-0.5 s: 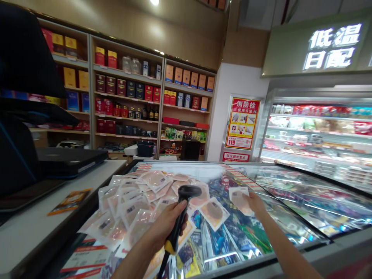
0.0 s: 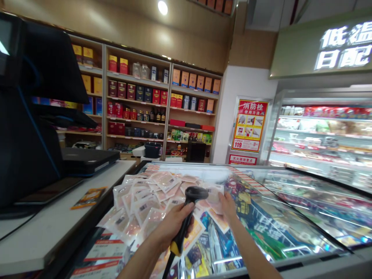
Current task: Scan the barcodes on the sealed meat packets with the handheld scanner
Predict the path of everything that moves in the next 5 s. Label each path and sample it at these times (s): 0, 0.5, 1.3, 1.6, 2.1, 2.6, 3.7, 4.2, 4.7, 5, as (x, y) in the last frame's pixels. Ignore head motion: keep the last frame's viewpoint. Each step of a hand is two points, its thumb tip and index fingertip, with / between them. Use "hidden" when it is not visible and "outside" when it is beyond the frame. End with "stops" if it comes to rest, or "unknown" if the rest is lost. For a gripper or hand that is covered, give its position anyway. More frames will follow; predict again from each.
black and yellow barcode scanner: (190, 208) (187, 207) (178, 205) (175, 206) (167, 204) (177, 204) (199, 199) (215, 199) (197, 198) (190, 202)
sealed clear meat packet: (234, 206) (218, 209) (205, 202) (207, 205) (208, 196) (207, 204) (224, 189) (235, 196) (246, 202) (253, 206)
left hand: (194, 203)/(193, 214) (191, 200)/(191, 213) (181, 201)/(182, 211) (177, 201)/(178, 211) (170, 199)/(171, 210) (179, 200)/(179, 211) (202, 194)/(202, 204) (220, 195)/(219, 205) (201, 193)/(200, 203) (193, 197)/(193, 206)

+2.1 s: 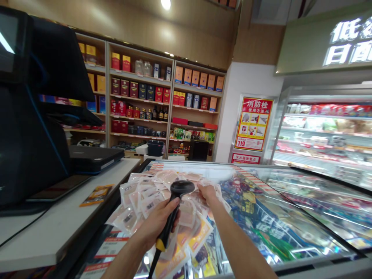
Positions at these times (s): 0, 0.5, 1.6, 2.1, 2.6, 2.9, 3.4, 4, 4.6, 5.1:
black and yellow barcode scanner: (176, 203) (186, 204) (208, 198) (225, 200) (206, 198) (199, 202) (189, 205) (207, 203) (216, 203) (208, 204)
sealed clear meat packet: (214, 195) (213, 203) (231, 188) (241, 195) (253, 202) (260, 206) (264, 209) (264, 209) hidden hidden
sealed clear meat packet: hidden hidden (216, 206) (216, 206) (216, 206) (216, 206) (209, 210) (237, 194) (256, 202) (262, 205)
left hand: (179, 199)/(180, 210) (188, 200)/(188, 210) (212, 194)/(211, 204) (230, 195)/(229, 206) (209, 193)/(209, 203) (202, 197)/(201, 206) (193, 199)/(193, 208) (210, 198)/(210, 208) (220, 198)/(219, 208) (212, 199)/(210, 209)
right hand: (198, 184)/(198, 190) (222, 196)/(223, 192) (234, 188)/(232, 187) (246, 194)/(243, 192) unknown

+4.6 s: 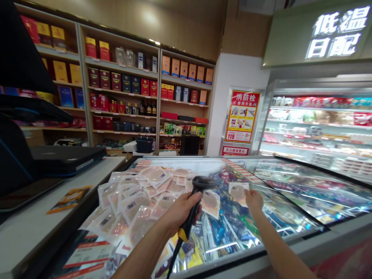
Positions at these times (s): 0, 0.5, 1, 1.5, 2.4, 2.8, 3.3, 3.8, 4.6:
black and yellow barcode scanner: (196, 198) (189, 199) (185, 203) (193, 203) (188, 199) (176, 200) (166, 203) (180, 199) (199, 198)
sealed clear meat packet: (238, 193) (243, 195) (249, 201) (249, 201) hidden hidden hidden hidden hidden
sealed clear meat packet: (210, 202) (210, 202) (207, 203) (222, 184) (242, 198) (241, 202) (241, 202) (241, 202) hidden
sealed clear meat packet: hidden hidden hidden (197, 194) (197, 194) (197, 194) (188, 198) (213, 197) (245, 196)
left hand: (201, 193)/(200, 203) (192, 194)/(191, 204) (187, 199)/(188, 210) (195, 199)/(196, 210) (190, 194)/(190, 205) (178, 195)/(179, 205) (169, 196)/(169, 206) (183, 193)/(183, 203) (202, 192)/(201, 202)
right hand: (246, 190)/(245, 193) (244, 193)/(247, 192) (212, 202)/(216, 193) (224, 187)/(227, 177) (247, 193)/(253, 184) (211, 184)/(213, 180) (190, 190)/(200, 183) unknown

